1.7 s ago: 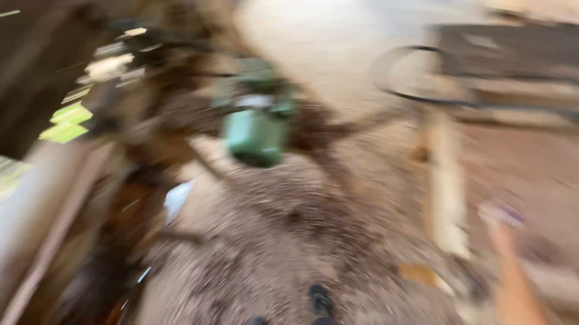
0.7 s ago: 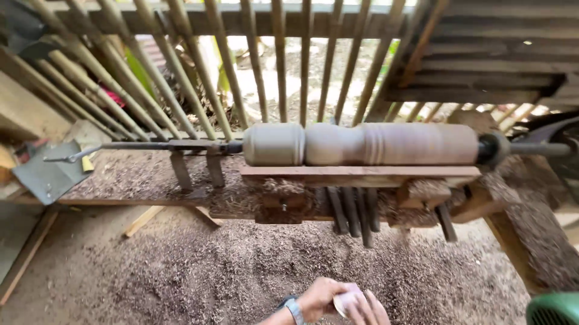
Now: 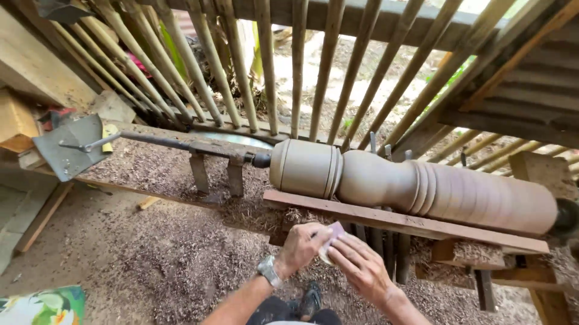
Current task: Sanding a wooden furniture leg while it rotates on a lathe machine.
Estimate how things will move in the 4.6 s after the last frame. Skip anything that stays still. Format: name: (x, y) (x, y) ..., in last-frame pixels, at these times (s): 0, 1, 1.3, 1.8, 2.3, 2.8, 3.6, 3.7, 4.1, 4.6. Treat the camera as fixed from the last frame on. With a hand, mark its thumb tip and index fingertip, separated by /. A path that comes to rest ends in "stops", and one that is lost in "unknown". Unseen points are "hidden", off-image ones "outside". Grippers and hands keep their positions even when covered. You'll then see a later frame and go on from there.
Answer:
folded purple sandpaper: (332, 241) (303, 128) (293, 128) (293, 146) (294, 146) (295, 147) (305, 146) (307, 146) (320, 148) (335, 149)
left hand: (327, 228)/(324, 240) (304, 121)/(301, 131) (293, 128)/(293, 132) (291, 142)/(290, 145) (290, 142)/(290, 146) (292, 145)/(292, 147) (302, 143)/(303, 144) (304, 144)/(305, 145) (317, 144)/(318, 145) (333, 147)/(333, 147)
right hand: (341, 262)/(328, 246) (313, 142)/(299, 128) (298, 142)/(283, 129) (298, 160)/(282, 143) (302, 161)/(286, 146) (302, 162)/(287, 147) (310, 161)/(296, 143) (310, 162)/(298, 143) (323, 161)/(312, 145) (337, 163)/(327, 146)

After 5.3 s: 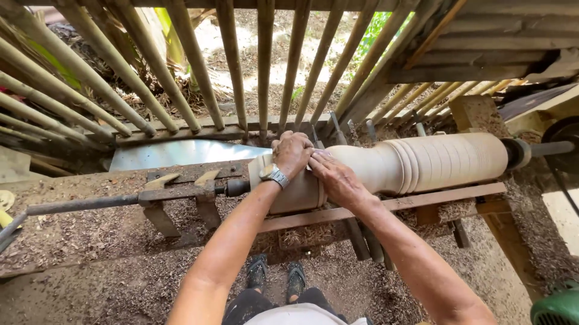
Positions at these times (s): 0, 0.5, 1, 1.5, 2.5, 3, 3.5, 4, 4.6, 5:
folded purple sandpaper: (317, 154) (302, 157) (291, 157) (278, 158) (256, 164) (263, 163) (280, 157) (263, 145) (244, 169) (246, 169)
left hand: (311, 151)/(311, 151) (297, 152)/(296, 152) (283, 152)/(284, 152) (271, 153)/(272, 155) (253, 161)/(252, 161) (259, 159)/(259, 159) (275, 152)/(277, 152) (264, 140)/(265, 143) (245, 162)/(247, 164) (247, 163)/(248, 163)
right hand: (324, 173)/(310, 155) (311, 172)/(294, 158) (298, 173)/(280, 159) (287, 173)/(269, 160) (267, 180)/(250, 169) (276, 179)/(258, 166) (291, 173)/(274, 158) (274, 159)/(258, 149) (248, 175)/(243, 178) (249, 175)/(241, 178)

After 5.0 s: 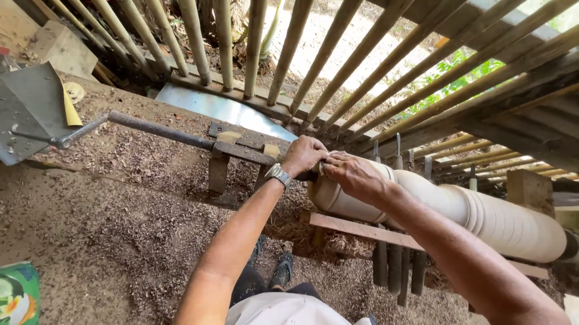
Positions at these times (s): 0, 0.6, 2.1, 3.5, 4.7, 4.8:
folded purple sandpaper: (328, 160) (331, 161) (335, 155) (323, 158) (431, 184) (427, 184)
left hand: (326, 153)/(326, 154) (333, 153)/(333, 154) (335, 148)/(334, 148) (322, 152)/(322, 153) (430, 174)/(421, 176) (424, 175)/(414, 174)
right hand: (335, 169)/(326, 168) (340, 171)/(333, 166) (342, 165)/(333, 161) (329, 168)/(319, 167) (438, 204)/(432, 183) (434, 204)/(428, 183)

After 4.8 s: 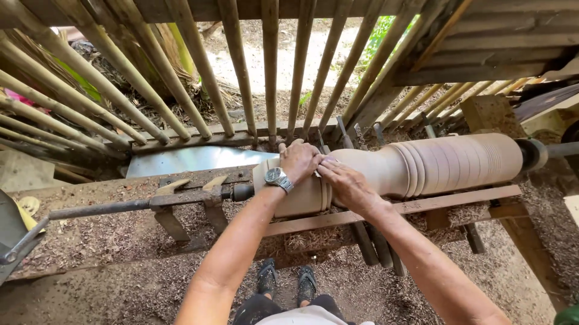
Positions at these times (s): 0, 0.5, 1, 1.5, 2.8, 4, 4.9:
folded purple sandpaper: (325, 162) (317, 162) (322, 147) (338, 166) (328, 172) (315, 192) (340, 197)
left hand: (322, 155)/(318, 158) (314, 156)/(311, 157) (312, 144)/(315, 142) (323, 169)/(331, 163) (317, 169)/(325, 163) (308, 185)/(315, 184) (332, 192)/(332, 191)
right hand: (335, 178)/(319, 163) (326, 178)/(311, 164) (335, 161)/(325, 152) (335, 179)/(333, 178) (324, 176)/(324, 181) (320, 202)/(322, 187) (340, 202)/(344, 191)

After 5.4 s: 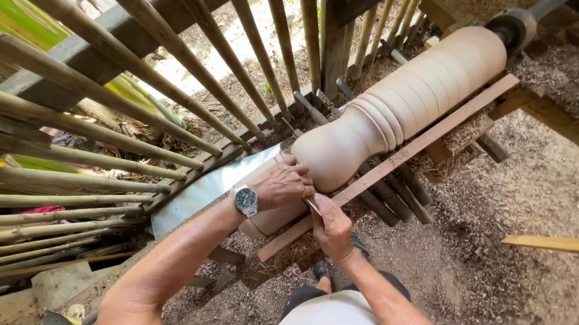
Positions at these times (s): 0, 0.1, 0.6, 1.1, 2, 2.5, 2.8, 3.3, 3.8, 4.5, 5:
folded purple sandpaper: (312, 202) (312, 203) (311, 202) (312, 207) (307, 202) (318, 233) (340, 219) (328, 206) (327, 204) (324, 192) (316, 194)
left hand: (304, 197)/(304, 194) (303, 196)/(302, 195) (301, 196)/(300, 195) (299, 203)/(299, 197) (294, 196)/(299, 190) (302, 236)/(305, 219) (331, 230)/(326, 214) (330, 207)/(314, 205) (330, 206)/(311, 202) (325, 190)/(307, 188) (322, 196)/(302, 194)
right hand: (317, 208)/(317, 194) (318, 209)/(317, 193) (316, 210)/(315, 192) (317, 210)/(315, 195) (315, 208)/(311, 190) (334, 232)/(314, 217) (355, 214)/(329, 210) (325, 198)/(314, 204) (324, 202)/(313, 206) (325, 189)/(313, 194) (314, 193)/(304, 198)

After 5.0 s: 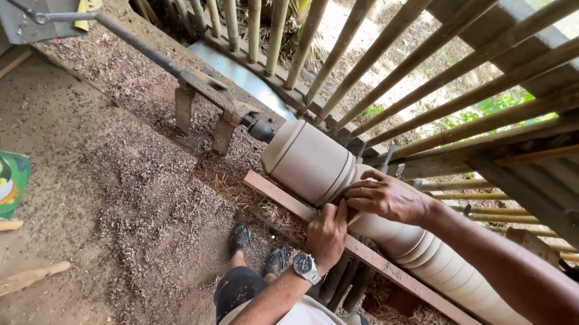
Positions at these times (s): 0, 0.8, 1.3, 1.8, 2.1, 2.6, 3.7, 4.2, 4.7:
folded purple sandpaper: (351, 213) (360, 223) (370, 229) (407, 250) (397, 274) (351, 315) (421, 202) (413, 192) (405, 179)
left hand: (343, 218)/(342, 198) (346, 220)/(350, 201) (363, 224)/(359, 214) (383, 237)/(392, 262) (381, 258)/(402, 272) (348, 279)/(368, 303) (429, 206)/(415, 195) (413, 189)/(401, 182) (404, 179)/(389, 171)
right hand: (358, 212)/(347, 203) (368, 219)/(352, 207) (380, 239)/(370, 221) (418, 261)/(410, 234) (406, 285)/(414, 251) (340, 324)/(361, 293) (391, 234)/(391, 213) (387, 223)/(385, 202) (379, 206)/(377, 193)

